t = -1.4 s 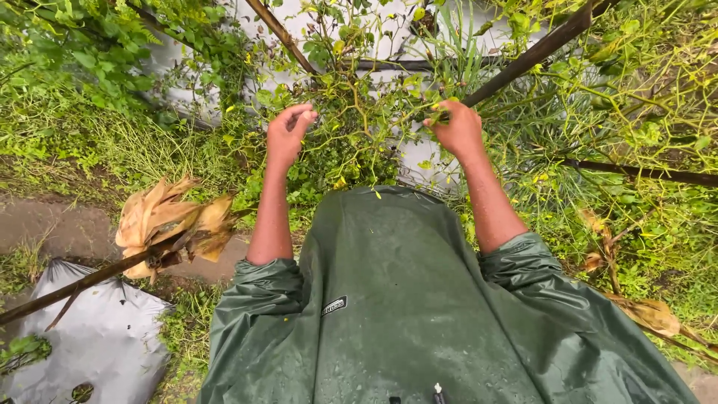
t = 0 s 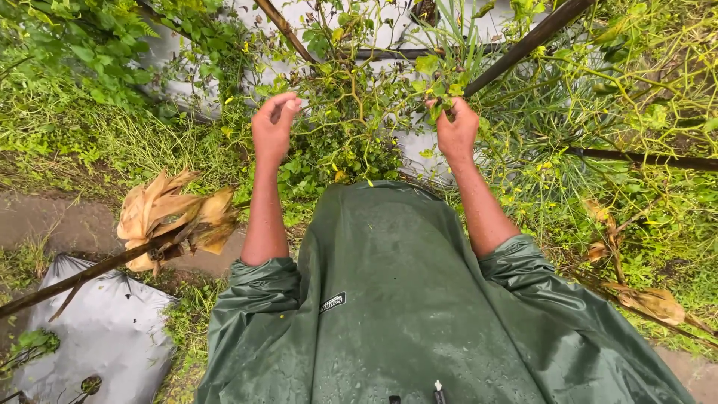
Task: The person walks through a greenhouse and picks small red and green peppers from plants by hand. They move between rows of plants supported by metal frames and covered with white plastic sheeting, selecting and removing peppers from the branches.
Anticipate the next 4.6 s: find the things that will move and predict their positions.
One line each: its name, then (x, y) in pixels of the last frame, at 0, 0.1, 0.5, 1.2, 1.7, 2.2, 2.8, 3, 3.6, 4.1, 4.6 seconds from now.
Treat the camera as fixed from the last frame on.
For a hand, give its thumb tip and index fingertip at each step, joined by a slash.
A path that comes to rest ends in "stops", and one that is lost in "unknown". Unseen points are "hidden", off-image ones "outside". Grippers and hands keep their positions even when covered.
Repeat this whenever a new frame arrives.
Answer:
pepper plant branch with yellowish stem: (359, 105) (359, 105) (359, 105) (359, 105) (347, 116) (343, 119) (346, 119) (344, 119) (351, 113) (338, 109) (339, 96)
left hand: (293, 104)/(295, 94) (295, 98)/(297, 85) (388, 124)/(375, 85) (360, 144)/(361, 115) (359, 158)/(363, 133) (358, 164)/(363, 138) (364, 166)/(368, 150) (363, 165)/(366, 155) (369, 155)/(372, 146) (333, 130)/(340, 116) (310, 105)/(309, 89)
right hand: (437, 104)/(434, 107) (442, 110)/(441, 115) (434, 110)/(431, 108) (398, 110)/(402, 108) (440, 100)/(437, 96) (415, 95)/(414, 90) (393, 107)/(378, 103) (387, 105)/(382, 106) (381, 128)/(371, 103) (364, 143)/(368, 145) (374, 142)/(393, 144)

